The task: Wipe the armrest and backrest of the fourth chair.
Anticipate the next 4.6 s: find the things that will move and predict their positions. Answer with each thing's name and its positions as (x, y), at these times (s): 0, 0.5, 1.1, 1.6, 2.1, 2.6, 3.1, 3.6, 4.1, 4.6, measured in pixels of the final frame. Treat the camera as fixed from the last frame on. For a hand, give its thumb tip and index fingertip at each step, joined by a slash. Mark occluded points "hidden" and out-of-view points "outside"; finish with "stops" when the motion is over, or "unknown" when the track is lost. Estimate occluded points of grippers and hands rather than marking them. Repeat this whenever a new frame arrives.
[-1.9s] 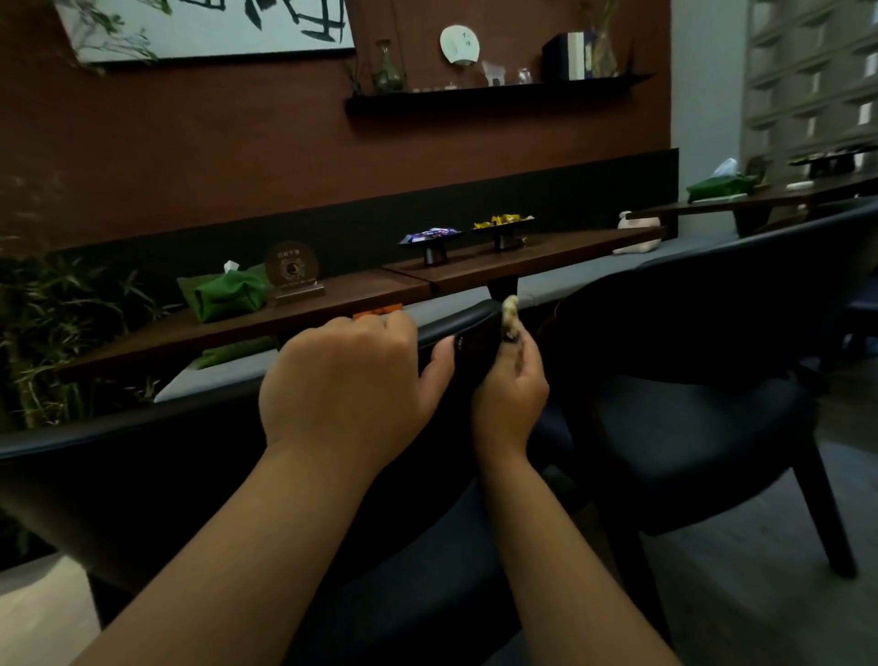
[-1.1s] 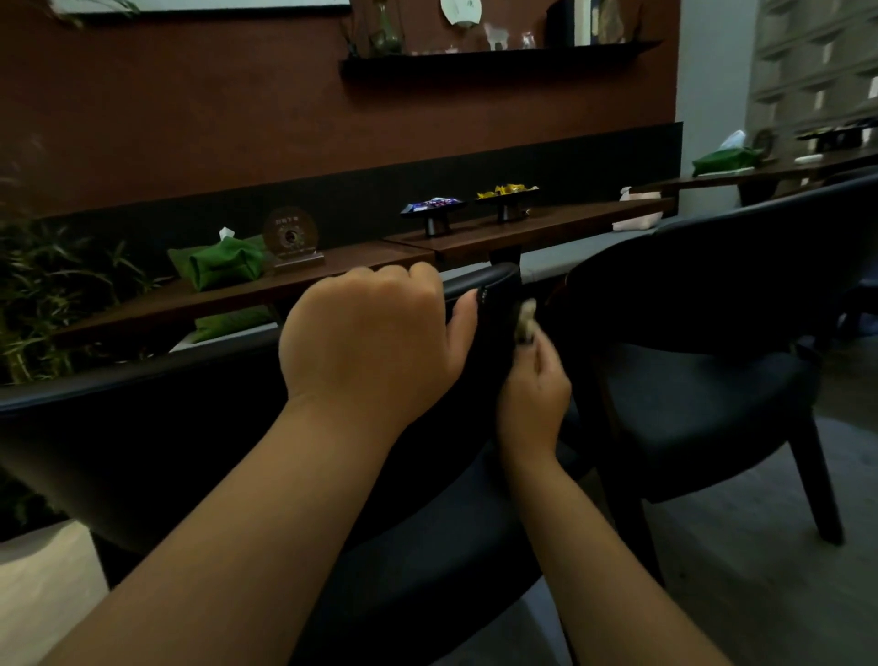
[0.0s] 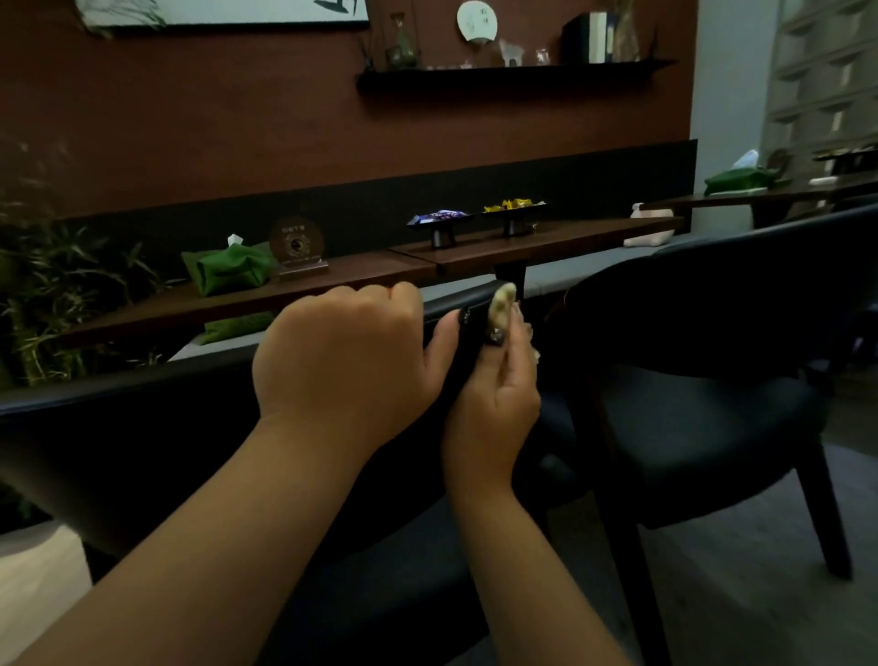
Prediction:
checkered cleaning cloth: (502, 310) (489, 302) (497, 353) (490, 292) (432, 377) (387, 378) (332, 410) (291, 443) (234, 471) (190, 451)
left hand: (450, 309)/(393, 342) (455, 308)/(394, 336) (434, 288)/(398, 335) (367, 369)/(363, 296) (313, 540)/(253, 468) (148, 594)/(235, 551) (119, 608)/(221, 556) (120, 604)/(229, 549) (107, 606)/(229, 548) (90, 611)/(229, 547)
right hand: (493, 340)/(509, 306) (472, 328)/(494, 283) (470, 390)/(501, 342) (468, 331)/(486, 283) (415, 431)/(375, 407) (376, 450)/(325, 436) (315, 479)/(267, 467) (282, 517)/(236, 504) (216, 546)/(188, 519) (160, 532)/(128, 501)

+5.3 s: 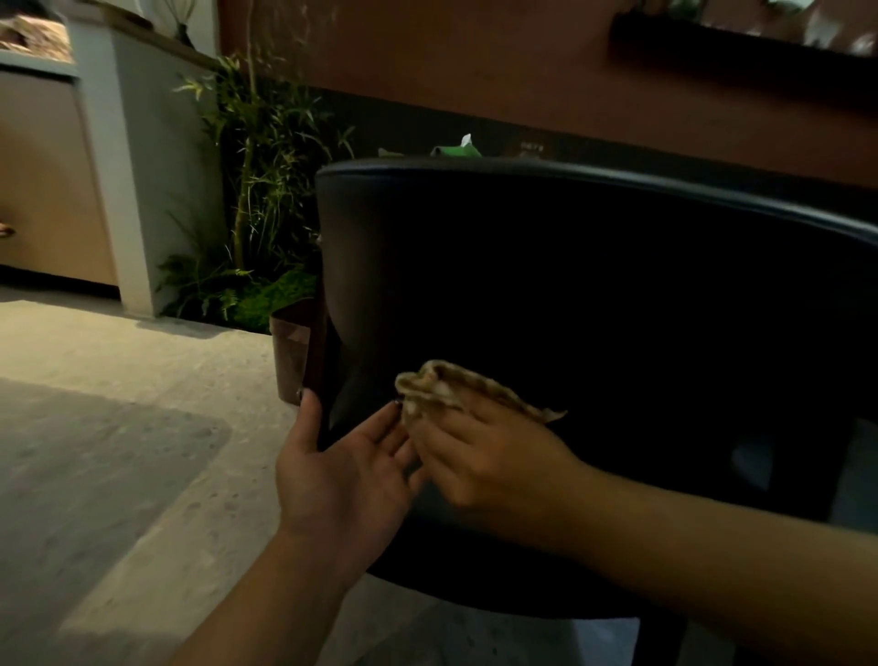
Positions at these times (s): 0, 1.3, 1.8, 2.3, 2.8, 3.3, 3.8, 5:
checkered cleaning cloth: (460, 389) (352, 197) (394, 357) (444, 332) (393, 462) (368, 471) (520, 518) (678, 629)
left hand: (321, 384)/(424, 390) (293, 389)/(398, 392) (292, 389)/(398, 393) (339, 369)/(407, 373) (228, 435)/(276, 437) (278, 460)/(304, 465) (452, 513)/(446, 458) (497, 551)/(497, 496)
right hand: (435, 456)/(424, 424) (316, 266)/(327, 237) (383, 412)/(381, 384) (418, 369)/(408, 347) (392, 510)/(368, 465) (333, 515)/(328, 463) (508, 561)/(487, 521) (691, 600)/(667, 606)

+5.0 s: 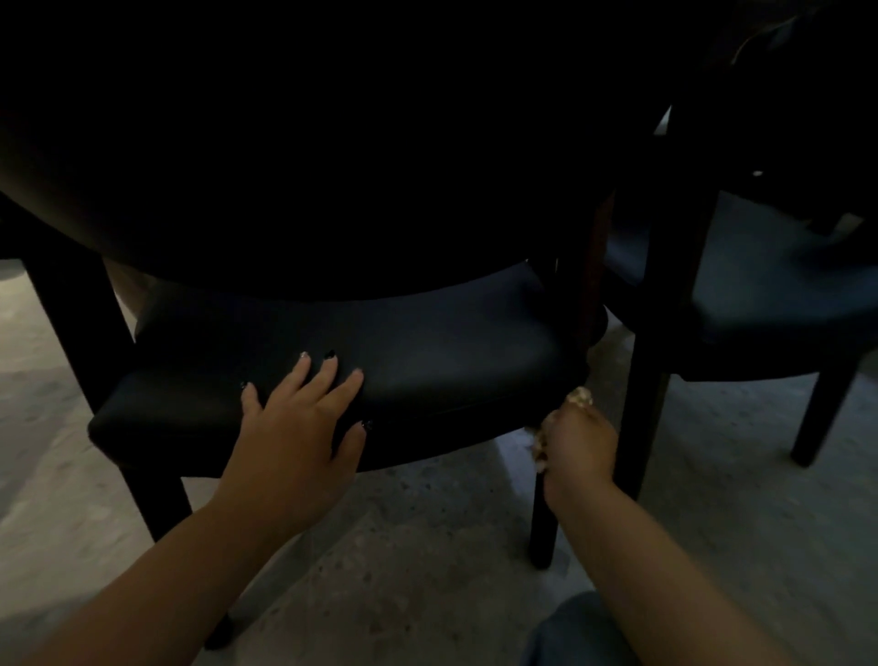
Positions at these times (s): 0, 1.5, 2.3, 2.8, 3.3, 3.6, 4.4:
checkered cleaning cloth: (562, 423) (569, 340) (451, 378) (174, 380) (147, 420) (149, 424) (479, 426)
left hand: (363, 413)/(357, 355) (355, 440)/(355, 350) (241, 457)/(189, 367) (26, 502)/outside (13, 440)/(56, 438) (71, 415)/(100, 433) (280, 400)/(268, 421)
right hand: (573, 394)/(551, 407) (579, 348)/(572, 329) (436, 407)/(424, 365) (93, 441)/(98, 400) (152, 504)/(139, 489) (177, 507)/(169, 499) (513, 467)/(478, 464)

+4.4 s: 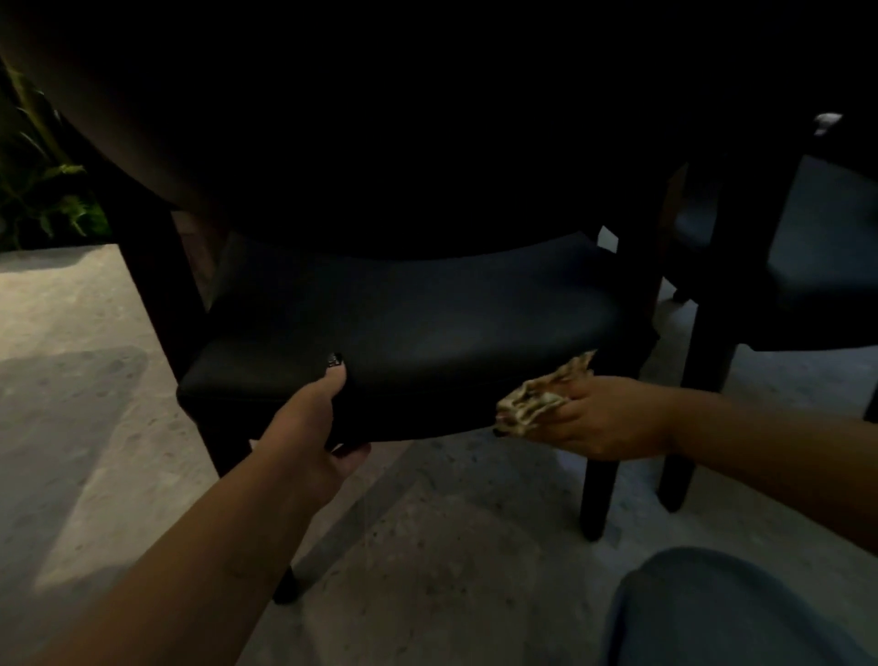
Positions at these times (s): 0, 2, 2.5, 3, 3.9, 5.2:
checkered cleaning cloth: (540, 395) (383, 503) (506, 419) (636, 331) (262, 361) outside
left hand: (350, 368)/(340, 388) (265, 371)/(240, 390) unknown
right hand: (576, 437)/(541, 433) (396, 484)/(372, 473) unknown

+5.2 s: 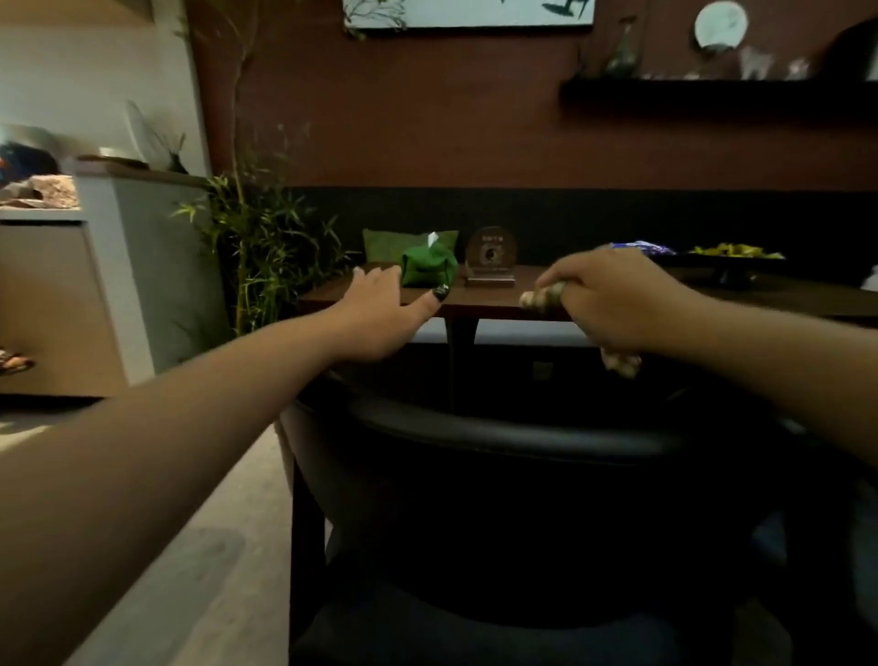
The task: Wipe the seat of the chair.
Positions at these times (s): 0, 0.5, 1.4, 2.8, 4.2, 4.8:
checkered cleaning cloth: (565, 309) (493, 339) (539, 400) (336, 456) (373, 435) (428, 444)
left hand: (442, 288)/(393, 267) (418, 354)/(398, 354) (425, 383)/(408, 378) (269, 427)/(261, 435) (343, 450)/(349, 435) (386, 444)/(402, 432)
right hand: (554, 276)/(529, 291) (499, 331)/(484, 312) (529, 408)/(520, 394) (323, 464)/(319, 475) (360, 444)/(362, 454) (426, 438)/(438, 443)

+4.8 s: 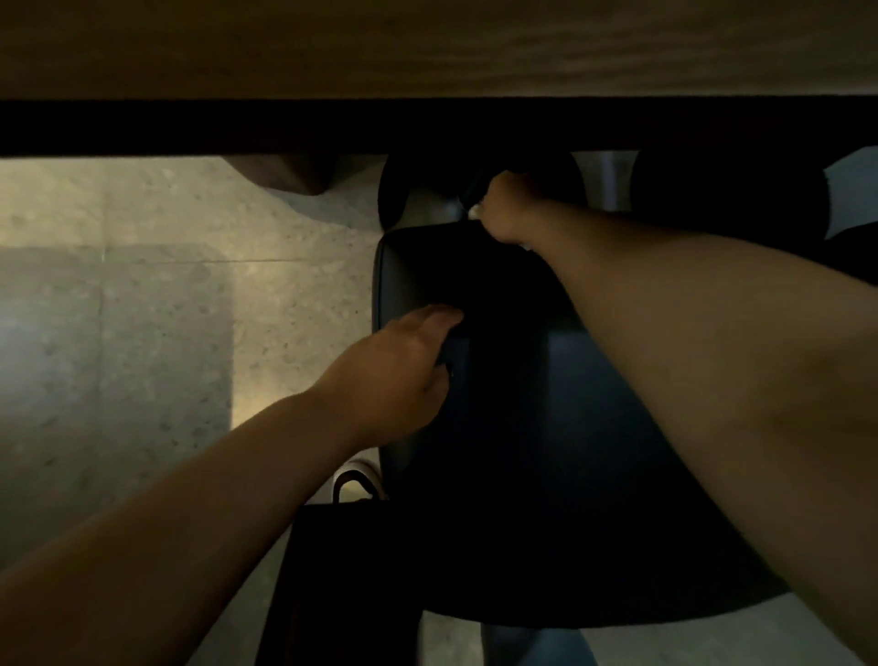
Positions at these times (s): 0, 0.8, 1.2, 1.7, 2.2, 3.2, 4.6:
checkered cleaning cloth: (479, 211) (708, 218) (773, 230) (793, 340) (768, 399) (673, 381) (424, 255)
left hand: (443, 365)/(462, 301) (597, 404)/(632, 308) (622, 438)/(646, 317) (619, 433)/(646, 315) (610, 416)/(612, 332) (664, 329)/(673, 313) (364, 324)/(334, 287)
right hand: (477, 205)/(494, 199) (715, 204)/(722, 231) (787, 203)/(786, 213) (803, 353)/(786, 353) (833, 412)/(797, 413) (745, 369)/(712, 357) (391, 297)/(376, 245)

